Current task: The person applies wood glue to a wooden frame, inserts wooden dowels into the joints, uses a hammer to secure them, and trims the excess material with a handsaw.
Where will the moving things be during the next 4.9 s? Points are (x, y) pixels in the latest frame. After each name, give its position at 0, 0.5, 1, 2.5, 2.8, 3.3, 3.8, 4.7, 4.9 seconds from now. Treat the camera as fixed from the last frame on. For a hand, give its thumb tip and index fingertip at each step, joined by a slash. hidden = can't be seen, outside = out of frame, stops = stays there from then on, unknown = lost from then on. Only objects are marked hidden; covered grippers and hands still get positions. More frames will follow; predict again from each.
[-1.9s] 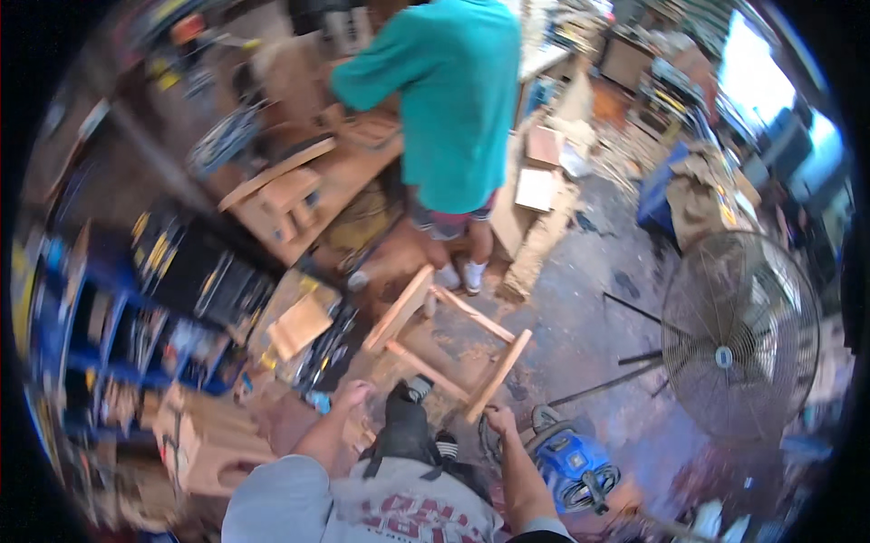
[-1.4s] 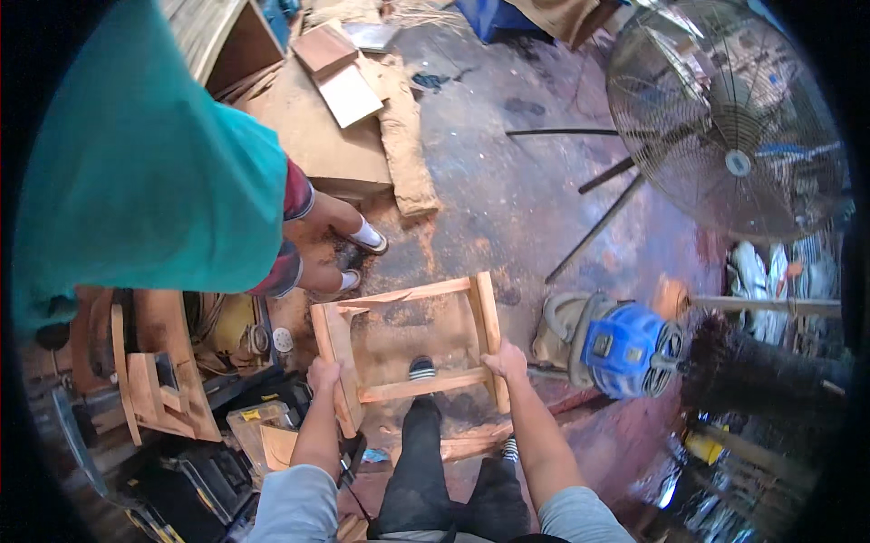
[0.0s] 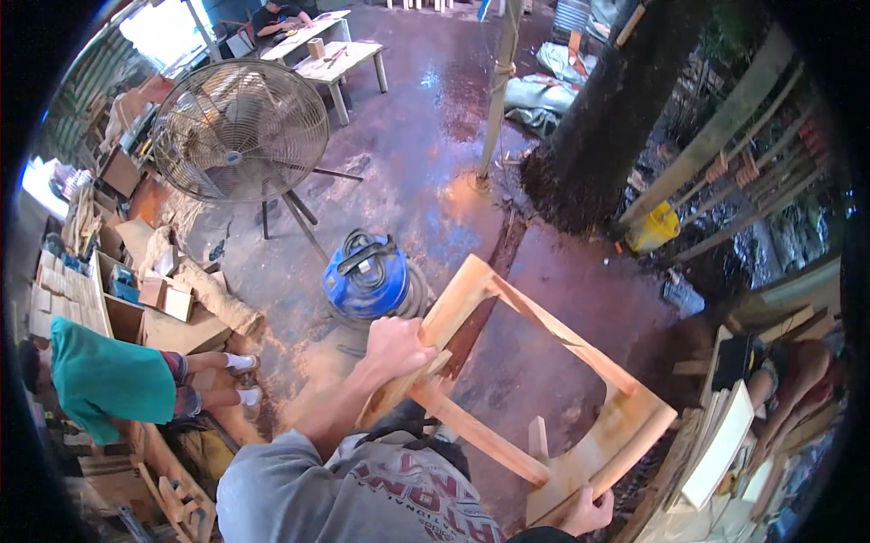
wooden stool frame with arched sides: (517, 400) (498, 189) (447, 115) (336, 16) (330, 15) (321, 25) (315, 28) (309, 48) (309, 46)
left hand: (430, 345)/(414, 333) (391, 137)/(382, 137) (378, 95)/(368, 101) (306, 25)/(303, 29) (301, 28)/(299, 32) (297, 44)/(298, 50) (288, 36)/(293, 38) (276, 41)/(281, 46) (276, 41)/(282, 45)
right hand: (587, 485)/(598, 480) (583, 223)/(591, 217) (517, 84)/(517, 80) outside outside outside (299, 10)/(298, 7) (354, 12)/(355, 15) (354, 10)/(354, 13)

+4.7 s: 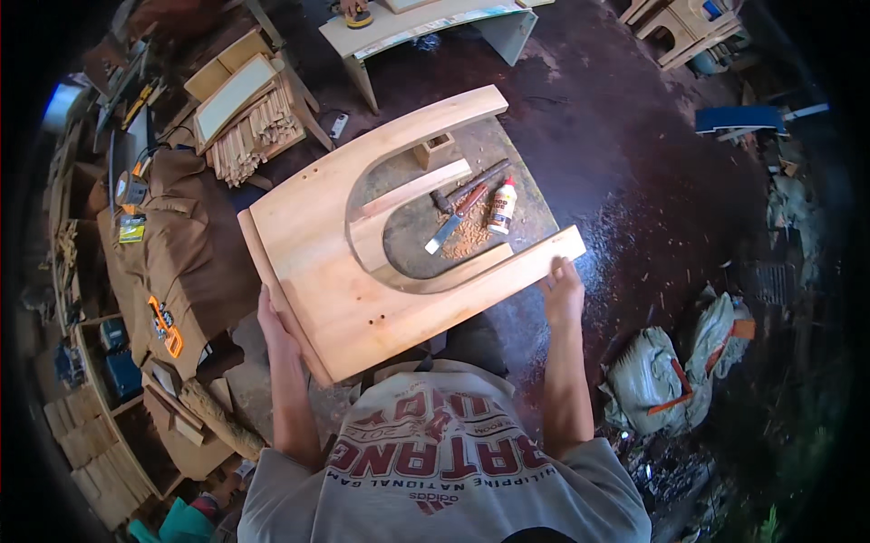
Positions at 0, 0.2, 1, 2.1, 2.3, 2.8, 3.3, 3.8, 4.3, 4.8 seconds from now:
wooden stool frame with arched sides: (381, 238) (390, 225) (387, 237) (392, 228) (394, 226) (403, 222) (388, 205) (371, 230) (367, 233) (358, 235)
wood glue bottle with red nozzle: (502, 208) (502, 208) (502, 208) (502, 208) (502, 208) (502, 208) (506, 205) (473, 187) (472, 114) outside
left hand: (264, 282)/(285, 275) (265, 272)/(290, 266) (301, 278)/(301, 266) (311, 160)/(296, 152) (315, 160)/(315, 152) (322, 160)/(321, 152) (331, 161)/(329, 151) (319, 162)/(315, 160) (274, 175)/(276, 169) (261, 182)/(264, 179)
right hand: (561, 258)/(556, 252) (565, 241)/(558, 235) (580, 225)/(574, 227) (415, 236)/(405, 237) (415, 239)/(402, 238) (420, 260)/(406, 259) (505, 213)/(488, 204) (494, 202)/(462, 180) unknown

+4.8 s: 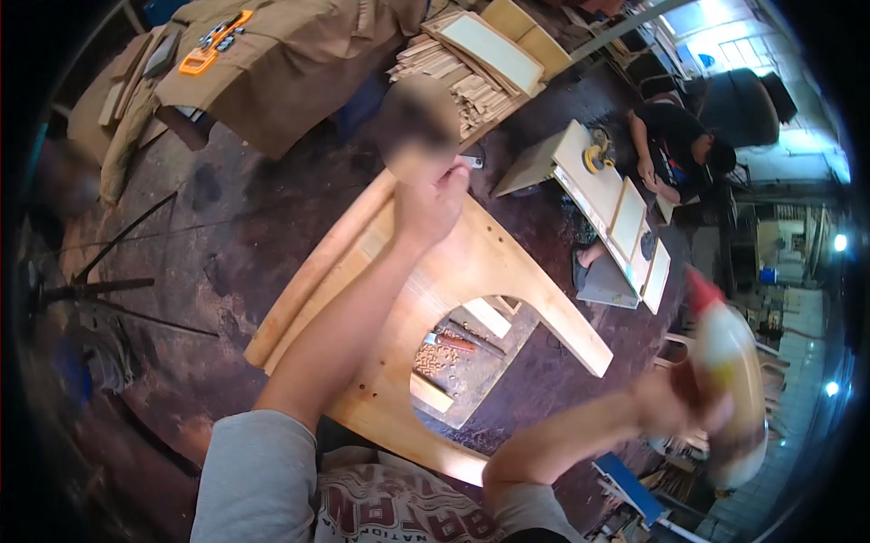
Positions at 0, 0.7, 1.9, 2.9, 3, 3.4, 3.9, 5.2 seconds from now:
wooden stool frame with arched sides: (421, 310) (442, 302) (425, 310) (429, 299) (431, 300) (432, 301) (434, 299) (435, 307)
wood glue bottle with red nozzle: (727, 387) (597, 282) (585, 274) (589, 267) (588, 267) (588, 270) (587, 269) (581, 239)
left hand: (462, 167)/(464, 167) (521, 380)/(533, 373) (474, 191)/(472, 190) (483, 191)/(478, 189) stops
right hand: (708, 345)/(711, 314) (604, 286)/(603, 264) (586, 270)/(589, 259) (583, 262)/(599, 253) (580, 261)/(597, 253) (580, 258)/(594, 254) (572, 255)/(604, 252) (570, 229)/(587, 224)

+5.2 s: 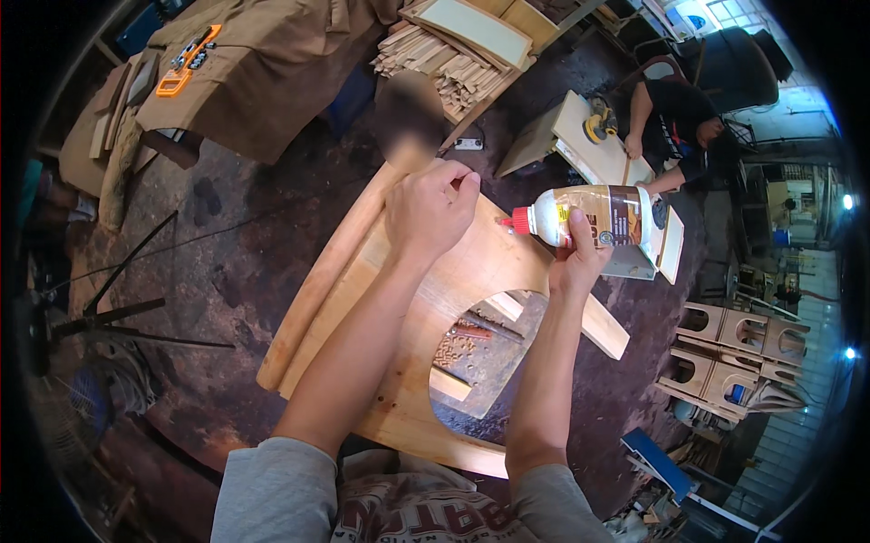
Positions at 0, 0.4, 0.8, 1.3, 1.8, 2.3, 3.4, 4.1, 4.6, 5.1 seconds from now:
wooden stool frame with arched sides: (435, 305) (434, 305) (425, 315) (423, 320) (427, 319) (426, 322) (424, 320) stops
wood glue bottle with red nozzle: (587, 217) (593, 206) (536, 419) (459, 457) (456, 461) (453, 457) (443, 429) (428, 454) (437, 434) (435, 443)
left hand: (473, 173)/(467, 175) (470, 179)/(465, 177) (490, 185)/(486, 180) (483, 196)/(482, 190) (484, 191)/(482, 184) (485, 195)/(484, 191) (477, 185)/(477, 183) (475, 186)/(476, 187) stops
right hand: (574, 208)/(592, 200) (564, 200)/(603, 185) (541, 417)/(549, 384) (469, 437)/(498, 408) (464, 423)/(505, 409) (464, 444)/(498, 407) (446, 407)/(487, 371) (424, 435)/(486, 364) (437, 419)/(481, 369) (428, 404)/(474, 366)

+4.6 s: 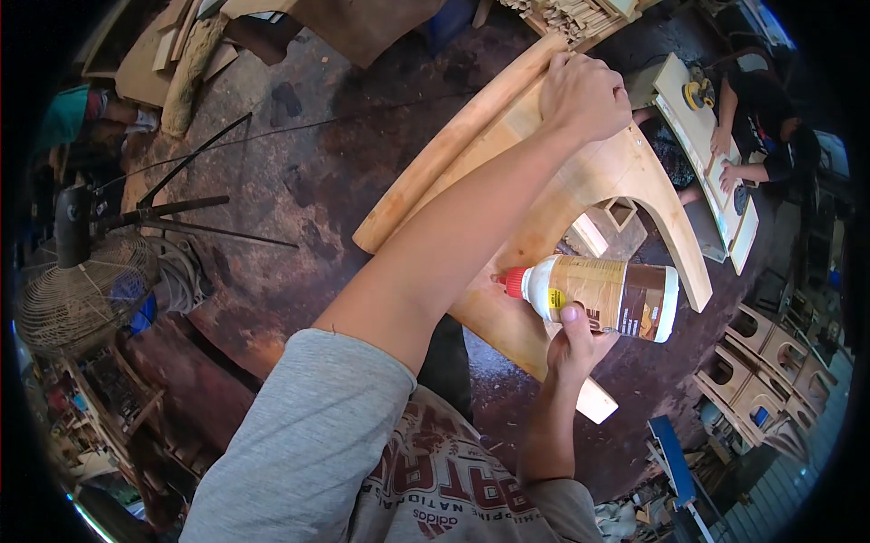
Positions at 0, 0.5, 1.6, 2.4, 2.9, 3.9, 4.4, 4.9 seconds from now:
wooden stool frame with arched sides: (537, 220) (537, 215) (514, 214) (515, 207) (534, 206) stops
wood glue bottle with red nozzle: (598, 295) (607, 302) (579, 285) (571, 290) stops
handful of small wooden dowels: hidden hidden hidden (527, 269) (577, 277) (457, 312) (407, 332) (403, 326)
small wooden dowel: hidden hidden hidden hidden hidden (489, 341) (513, 306) (506, 289)
left hand: (617, 89)/(614, 93) (615, 89)/(612, 92) (616, 96)/(617, 91) (612, 83)/(609, 74) (604, 225)/(613, 202) (479, 280)/(509, 288) (427, 294)/(424, 319) (422, 290)/(417, 315)
right hand: (561, 303)/(605, 264) (550, 289)/(602, 256) (542, 285)/(546, 268) (523, 278)/(521, 264) (576, 275)/(577, 271) (493, 337)/(496, 327) (519, 308)/(522, 304) (513, 295)/(519, 290)

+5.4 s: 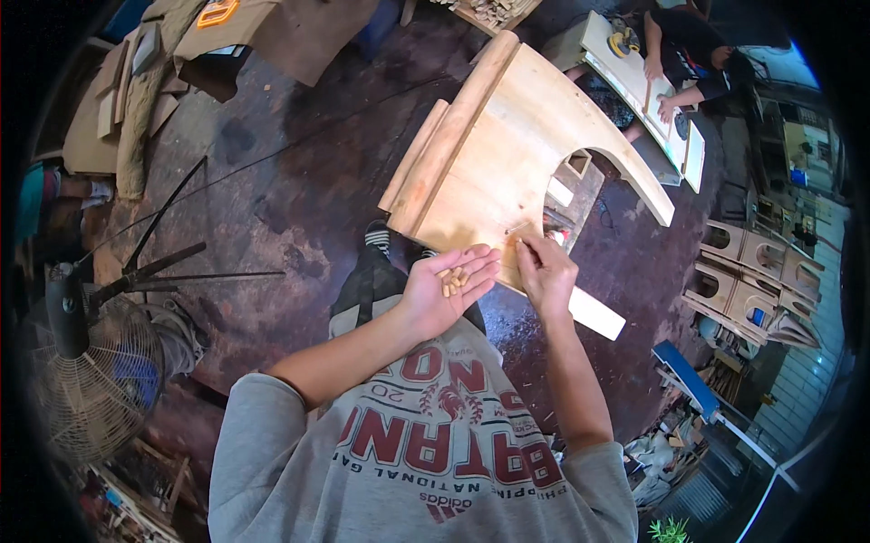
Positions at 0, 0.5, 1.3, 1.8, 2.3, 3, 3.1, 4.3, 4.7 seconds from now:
handful of small wooden dowels: (453, 281) (462, 282) (441, 294) (447, 270) (503, 236) (517, 168) (511, 163) (513, 153) (526, 146)
small wooden dowel: hidden (473, 280) (509, 234) (509, 231) hidden hidden hidden hidden hidden
small wooden dowel: hidden hidden hidden hidden (516, 226) (604, 123) (599, 113) stops
left hand: (457, 245)/(481, 247) (466, 246)/(498, 244) (451, 258)/(477, 259) (454, 234)/(483, 228) (507, 194)/(541, 189) (515, 135)/(533, 130) (506, 131)/(525, 126) (510, 119)/(525, 112) (523, 113)/(539, 104)
right hand: (524, 242)/(527, 235) (483, 284)/(482, 272) (514, 234)/(519, 229) (513, 233)/(517, 226) (526, 229)/(524, 214) (606, 124)/(604, 118) (604, 116)/(601, 109) (602, 110)/(602, 102) (598, 110)/(598, 104)

